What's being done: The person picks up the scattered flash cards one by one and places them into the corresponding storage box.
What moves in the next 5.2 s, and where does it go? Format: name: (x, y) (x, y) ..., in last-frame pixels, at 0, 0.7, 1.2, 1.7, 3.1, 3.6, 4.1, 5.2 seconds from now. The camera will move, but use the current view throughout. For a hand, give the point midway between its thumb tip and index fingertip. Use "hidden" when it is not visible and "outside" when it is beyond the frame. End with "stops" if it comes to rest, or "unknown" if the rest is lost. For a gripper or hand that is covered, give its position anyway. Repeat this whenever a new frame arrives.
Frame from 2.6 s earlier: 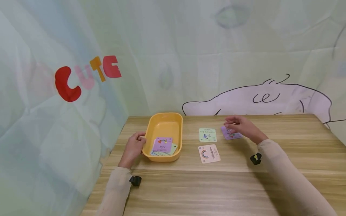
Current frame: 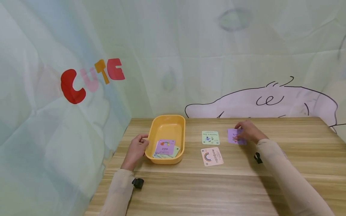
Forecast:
purple flash card: (237, 136) (237, 137) (238, 135) (238, 134) (235, 130) (230, 129) (224, 128) (205, 129)
right hand: (227, 133) (230, 132) (230, 130) (230, 128) (228, 125) (223, 123) (217, 122) (198, 124)

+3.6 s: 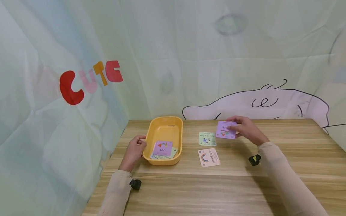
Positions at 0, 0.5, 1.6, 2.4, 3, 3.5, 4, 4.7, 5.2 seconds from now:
purple flash card: (226, 130) (220, 129) (202, 130) (188, 134) (179, 137) (173, 138) (169, 140) (167, 141) (165, 142)
right hand: (219, 125) (213, 124) (195, 125) (181, 128) (173, 131) (168, 133) (164, 134) (161, 136) (161, 137)

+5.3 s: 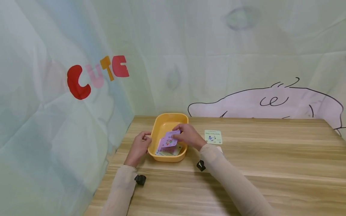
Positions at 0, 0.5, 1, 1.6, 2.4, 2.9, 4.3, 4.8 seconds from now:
pink rainbow flash card: (220, 149) (220, 149) (220, 149) (220, 149) (220, 149) (220, 149) (220, 149) (219, 158)
right hand: (166, 134) (165, 134) (166, 134) (165, 134) (180, 132) (193, 135) (209, 153) (210, 153)

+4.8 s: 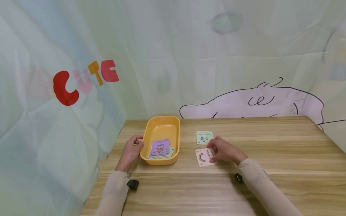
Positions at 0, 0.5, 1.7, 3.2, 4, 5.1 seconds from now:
pink rainbow flash card: (206, 157) (206, 156) (206, 156) (204, 143) (194, 138) (177, 137)
right hand: (202, 154) (203, 154) (204, 151) (201, 136) (192, 132) (176, 130)

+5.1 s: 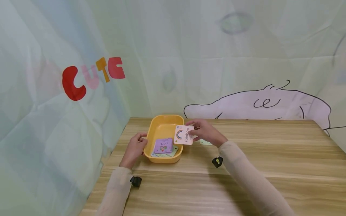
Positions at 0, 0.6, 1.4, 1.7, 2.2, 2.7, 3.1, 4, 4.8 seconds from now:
pink rainbow flash card: (184, 135) (176, 136) (169, 136) (168, 136) (169, 137) (169, 140) stops
right hand: (180, 129) (172, 130) (165, 130) (165, 131) (165, 132) (165, 132) (165, 132) (176, 131) (196, 130)

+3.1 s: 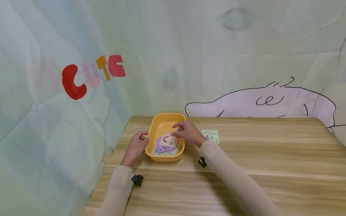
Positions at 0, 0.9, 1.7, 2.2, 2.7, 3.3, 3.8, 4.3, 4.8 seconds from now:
right hand: (166, 131) (177, 130) (197, 128) (203, 131) (205, 135) (205, 135) (206, 134) (205, 133) (205, 131)

